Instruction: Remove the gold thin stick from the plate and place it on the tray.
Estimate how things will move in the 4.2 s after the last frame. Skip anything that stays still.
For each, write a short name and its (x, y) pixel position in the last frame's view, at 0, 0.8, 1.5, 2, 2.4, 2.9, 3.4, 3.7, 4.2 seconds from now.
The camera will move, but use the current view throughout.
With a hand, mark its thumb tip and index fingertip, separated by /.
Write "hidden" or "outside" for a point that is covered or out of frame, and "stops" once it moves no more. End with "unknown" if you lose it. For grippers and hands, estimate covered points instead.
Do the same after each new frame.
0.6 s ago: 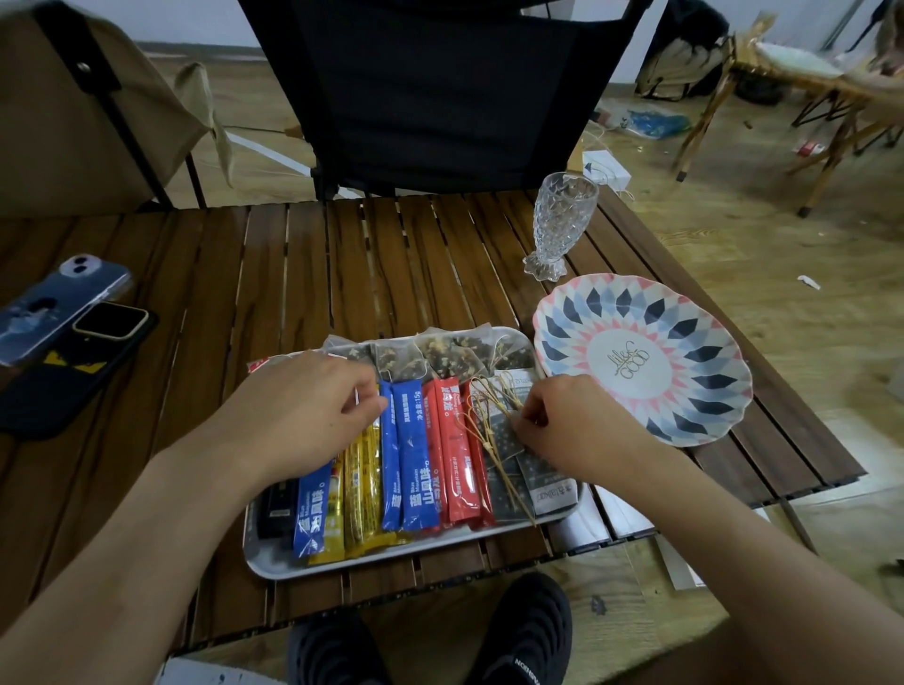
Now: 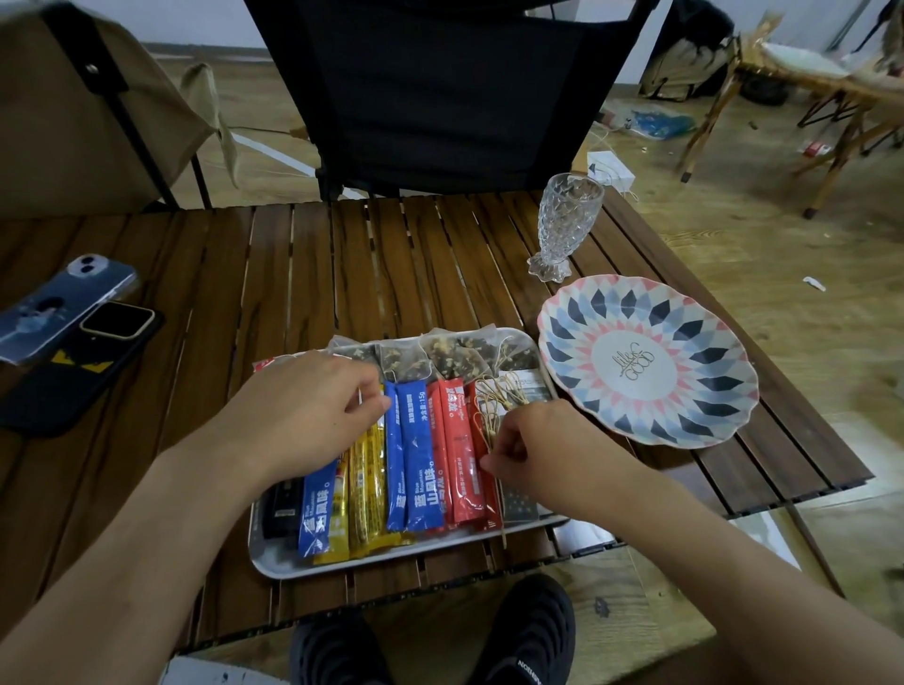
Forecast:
thin gold stick with looped end: (497, 484) (461, 435) (445, 398) stops
white rectangular tray of drink packets: (412, 455) (412, 455) (422, 448) (391, 423) (389, 398) (381, 393) stops
clear patterned glass goblet: (565, 225) (565, 225) (565, 225) (565, 225) (565, 225) (560, 216) (422, 212) (374, 239) (373, 235)
left hand: (396, 393)/(376, 405) (394, 395)/(374, 406) (243, 456)/(242, 473) (237, 444)/(235, 460) (243, 397)/(246, 416) (253, 372)/(246, 397) (259, 377)/(248, 393) (258, 377)/(249, 387) (245, 355)/(235, 373)
right hand: (481, 453)/(498, 459) (457, 427)/(470, 426) (570, 434)/(590, 445) (544, 420)/(550, 430) (536, 382)/(543, 389) (531, 204)/(606, 191) (412, 217)/(449, 178) (362, 246)/(394, 200) (429, 243)/(458, 197)

